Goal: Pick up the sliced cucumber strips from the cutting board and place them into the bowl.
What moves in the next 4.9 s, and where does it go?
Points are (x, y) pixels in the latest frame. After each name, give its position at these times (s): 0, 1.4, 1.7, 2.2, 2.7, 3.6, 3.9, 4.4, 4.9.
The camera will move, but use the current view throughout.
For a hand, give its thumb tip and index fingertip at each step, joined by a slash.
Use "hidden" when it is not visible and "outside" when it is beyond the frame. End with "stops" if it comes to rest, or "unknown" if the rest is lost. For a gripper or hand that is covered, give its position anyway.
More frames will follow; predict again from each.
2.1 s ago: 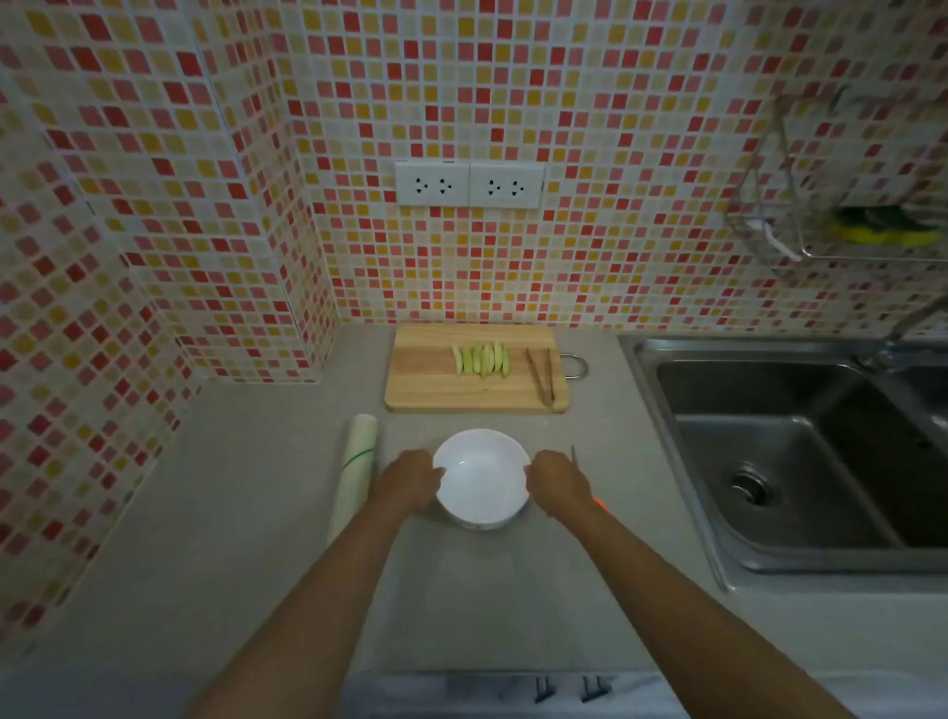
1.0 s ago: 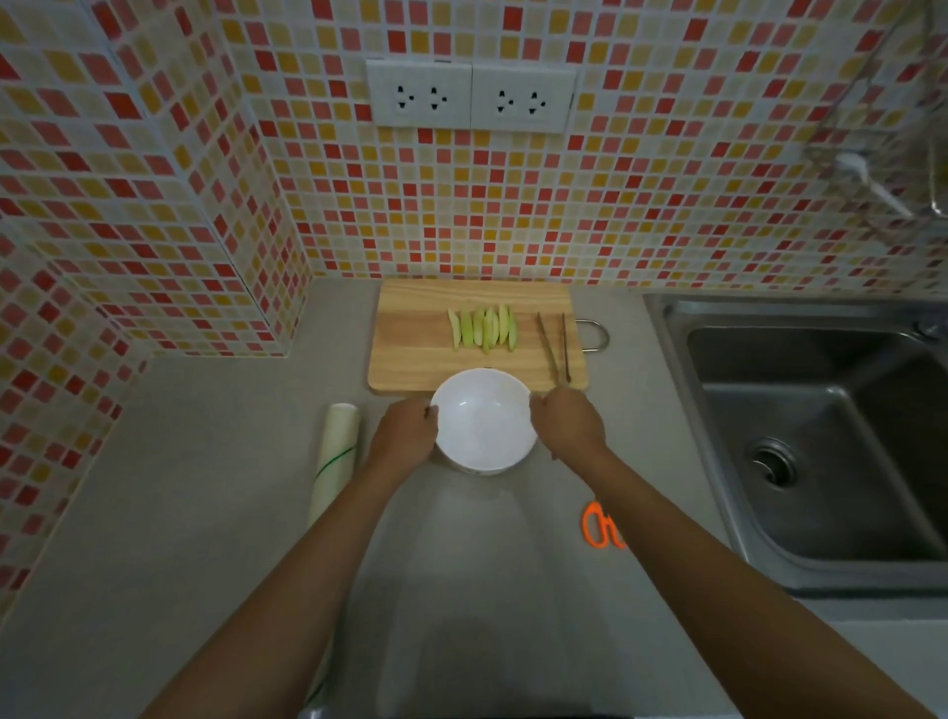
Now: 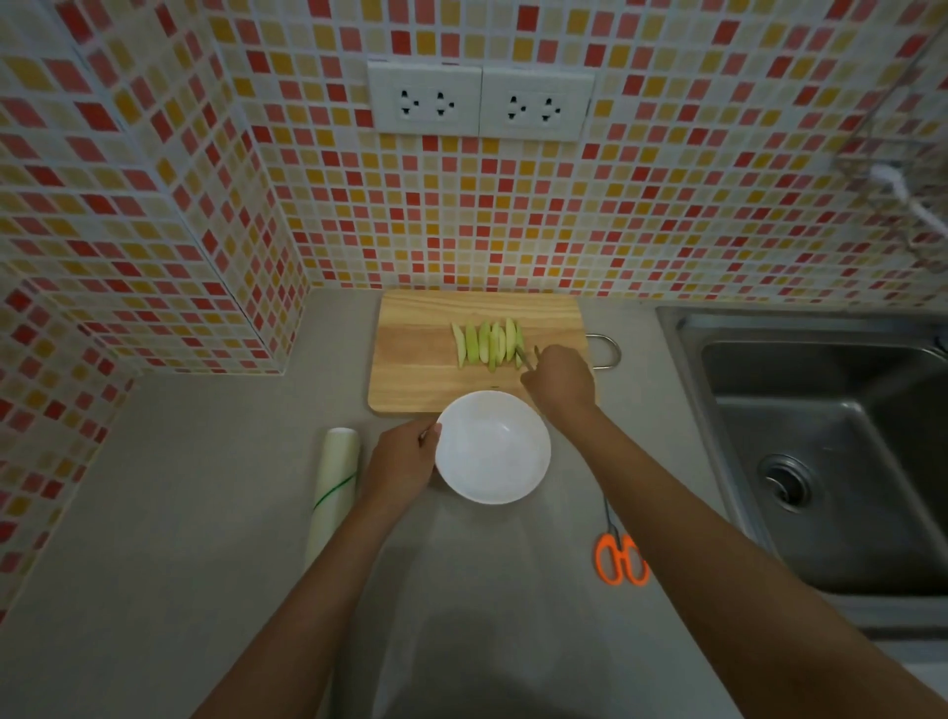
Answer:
metal tongs: (533, 369) (544, 374) (521, 348) (529, 355) (531, 438) (510, 353) (524, 418) (513, 372) (498, 355)
cucumber strip: (520, 345) (511, 450) stops
cucumber strip: (511, 340) (511, 340) (511, 338) (519, 334) (481, 462) stops
pair of cucumber strips: (498, 344) (498, 344) (498, 344) (498, 344) (498, 344) (504, 342) (499, 389) (500, 453) (500, 453)
right hand: (536, 376)/(539, 381) (541, 387)/(562, 405) (520, 360)/(524, 369) (536, 379)/(548, 391) (538, 465)/(563, 492) (513, 373)/(521, 382) (534, 446)/(564, 466) (514, 390)/(535, 403) (506, 374)/(510, 381)

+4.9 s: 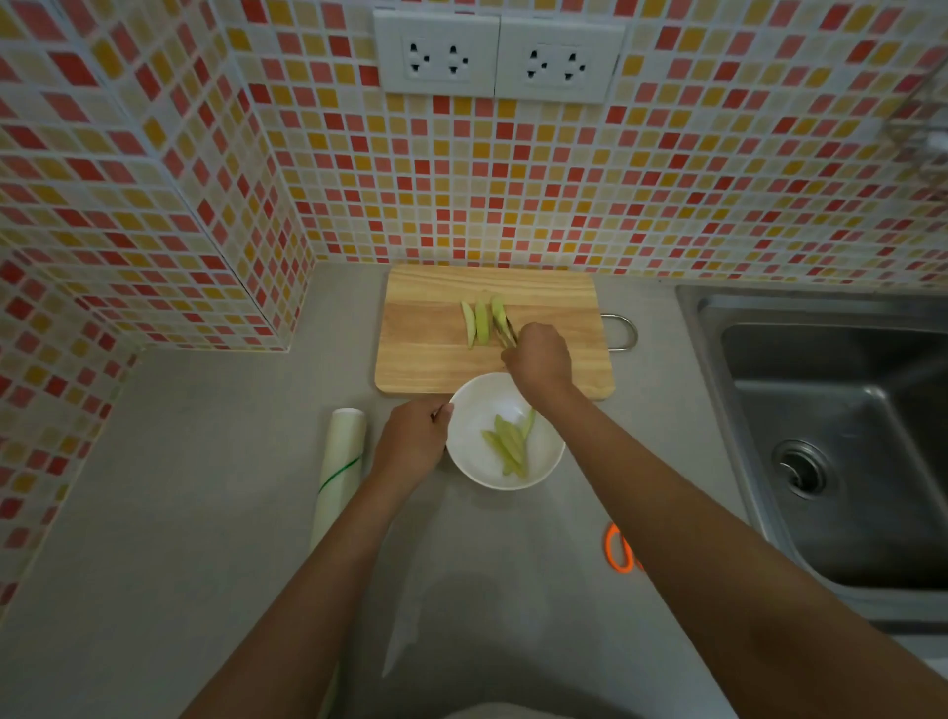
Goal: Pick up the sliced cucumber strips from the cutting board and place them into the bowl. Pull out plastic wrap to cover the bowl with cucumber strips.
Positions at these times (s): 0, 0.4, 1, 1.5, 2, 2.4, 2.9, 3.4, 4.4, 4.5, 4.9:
white bowl: (505, 430) (504, 431) (506, 432) (503, 431) (502, 430) (502, 432) (505, 431) (504, 431) (505, 437) (505, 446) (490, 501)
metal tongs: (510, 336) (530, 404) (503, 341) (513, 371) (512, 360) (483, 325) (530, 444) (571, 326) (564, 336) stops
cucumber strip: (499, 317) (509, 384) (500, 433) (500, 433) hidden hidden hidden hidden hidden hidden hidden
cucumber strip: (481, 322) (481, 322) (481, 322) (492, 347) hidden hidden hidden hidden hidden hidden hidden
cucumber strip: (470, 323) (470, 323) (470, 323) (470, 323) (470, 323) (473, 322) (502, 412) (525, 442) stops
left hand: (444, 403)/(454, 413) (446, 401)/(455, 415) (446, 403)/(454, 423) (445, 403)/(455, 412) (446, 401)/(454, 417) (444, 402)/(456, 419) (444, 403)/(454, 416) (443, 404)/(456, 414) (447, 430)/(461, 437) (444, 438)/(460, 446) (426, 490)/(439, 499)
right hand: (518, 356)/(522, 364) (546, 428)/(575, 446) (499, 353)/(517, 361) (527, 397)/(554, 415) (516, 382)/(544, 406) (495, 341)/(496, 352) (537, 464)/(545, 495) (567, 340)/(585, 355) (567, 430)/(563, 469) (571, 441)/(561, 478) (558, 496)/(551, 536)

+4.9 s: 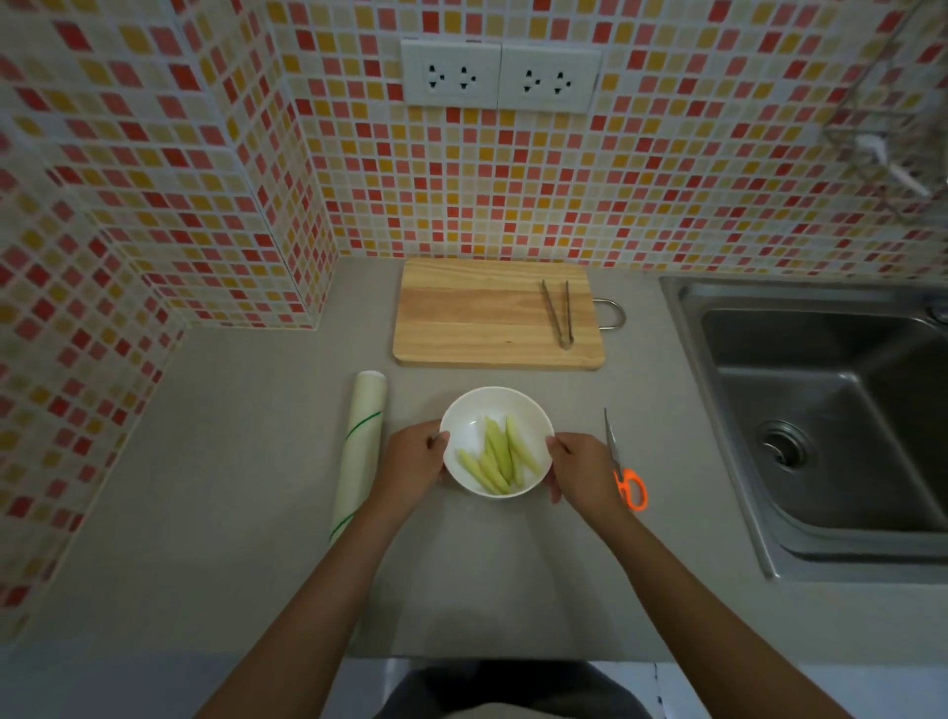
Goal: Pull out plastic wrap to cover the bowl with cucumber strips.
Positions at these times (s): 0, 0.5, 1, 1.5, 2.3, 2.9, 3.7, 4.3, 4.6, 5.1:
roll of plastic wrap: (353, 489) (353, 489) (361, 487) (414, 444) (474, 433) (467, 446) (448, 409) (446, 386) (444, 387) (452, 402)
left hand: (441, 434)/(451, 444) (432, 428)/(434, 442) (370, 463)/(345, 468) (422, 404)/(406, 398) (471, 382)/(463, 372) (464, 391)/(461, 384) (436, 353)/(432, 352) (430, 328)/(422, 327) (425, 330)/(422, 332) (439, 345)/(432, 341)
right hand: (555, 438)/(549, 473) (555, 438)/(543, 463) (568, 446)/(573, 441) (511, 394)/(510, 396) (517, 390)/(512, 392) (525, 315)/(508, 352) (523, 365)/(511, 399) (468, 440)/(464, 451) (478, 436)/(475, 444) (481, 385)/(478, 393)

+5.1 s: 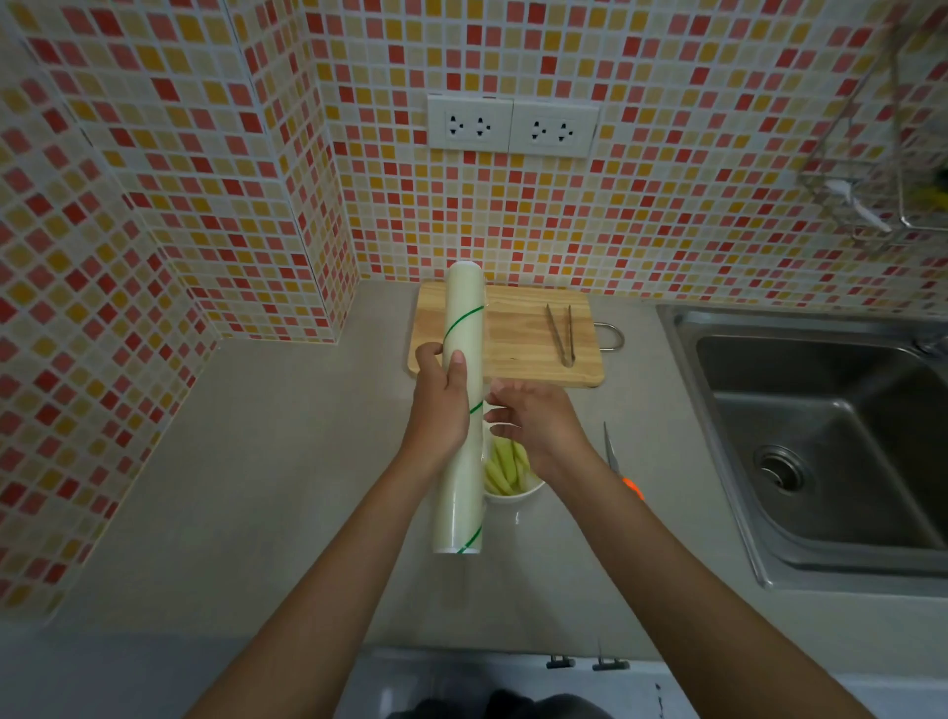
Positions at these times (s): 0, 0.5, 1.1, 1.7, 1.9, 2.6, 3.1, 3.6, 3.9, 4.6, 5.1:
roll of plastic wrap: (462, 408) (463, 413) (467, 407) (465, 407) (465, 413) (475, 424) (474, 430) (481, 442) (480, 443) (476, 450) (477, 459)
left hand: (454, 348)/(447, 346) (453, 352)/(453, 358) (469, 346)/(459, 354) (476, 349)/(455, 360) (475, 351)/(456, 363) (499, 365)/(486, 386) (487, 373)/(492, 373) (499, 386)/(503, 376) (497, 385)/(499, 372) (494, 397)/(490, 382) (490, 402)/(490, 397)
right hand: (490, 384)/(487, 391) (513, 388)/(516, 378) (496, 406)/(490, 436) (484, 380)/(477, 403) (500, 396)/(494, 406) (535, 403)/(526, 407) (532, 366)/(522, 387) (510, 354)/(513, 357) (501, 352)/(504, 362) (514, 363)/(514, 356) (518, 362)/(510, 373)

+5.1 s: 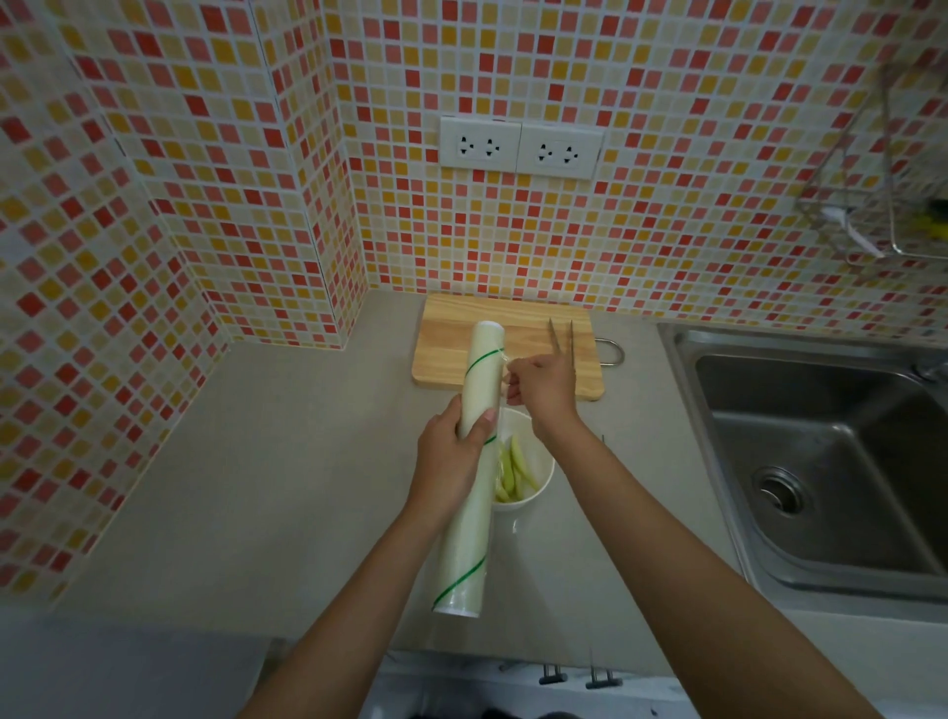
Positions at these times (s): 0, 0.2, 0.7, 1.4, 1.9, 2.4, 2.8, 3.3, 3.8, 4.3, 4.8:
roll of plastic wrap: (476, 464) (472, 467) (472, 480) (465, 480) (462, 489) (459, 493) (456, 484) (455, 446) (451, 438) (452, 433) (446, 441)
left hand: (489, 408)/(490, 404) (485, 412)/(488, 413) (481, 418)/(483, 433) (473, 418)/(476, 435) (471, 425)/(475, 431) (469, 433)/(468, 431) (457, 420)/(473, 427) (477, 390)/(473, 413) (471, 387)/(468, 412) (471, 392)/(467, 403) (458, 400)/(463, 412)
right hand: (518, 372)/(510, 381) (506, 363)/(502, 369) (521, 374)/(512, 376) (517, 363)/(504, 364) (510, 363)/(506, 372) (506, 364)/(508, 377) (521, 378)/(510, 385) (508, 400)/(498, 402) (525, 376)/(524, 387) (551, 373)/(543, 387) (573, 377)/(568, 392)

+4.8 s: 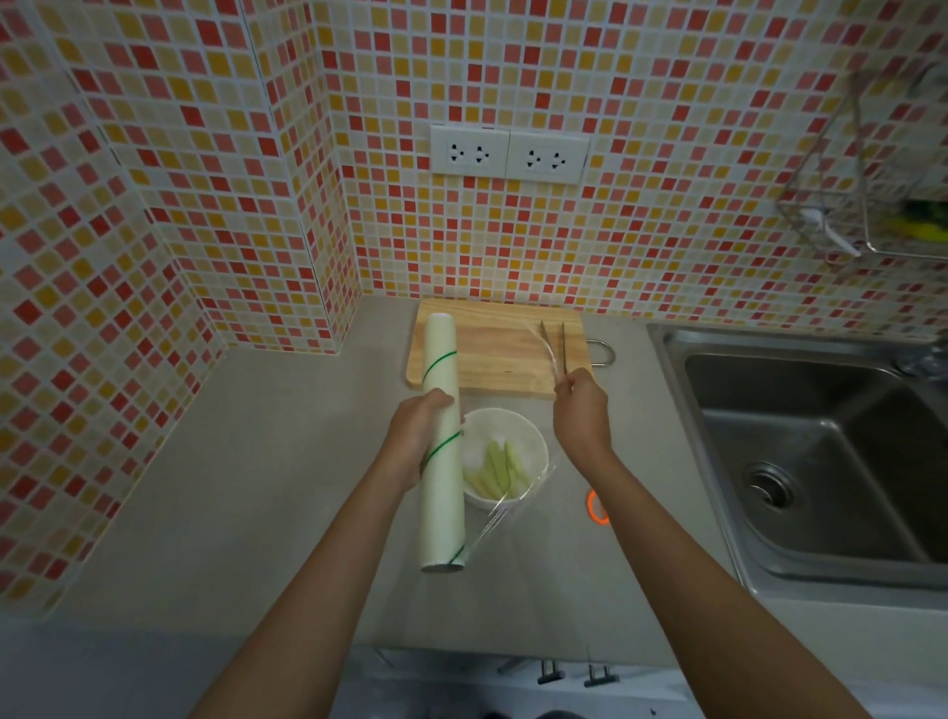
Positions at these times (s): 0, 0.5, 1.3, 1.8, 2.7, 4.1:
roll of plastic wrap: (441, 440) (432, 449) (420, 459) (421, 463) (424, 463) (412, 459)
left hand: (453, 400)/(458, 412) (460, 399)/(448, 420) (440, 411)/(427, 412) (439, 418)/(436, 421) (440, 420)/(436, 418) (415, 415)/(425, 428)
right hand: (565, 376)/(560, 391) (581, 392)/(577, 407) (580, 413)/(578, 422) (567, 432)/(567, 443) (549, 423)/(540, 412) (547, 428)/(525, 423)

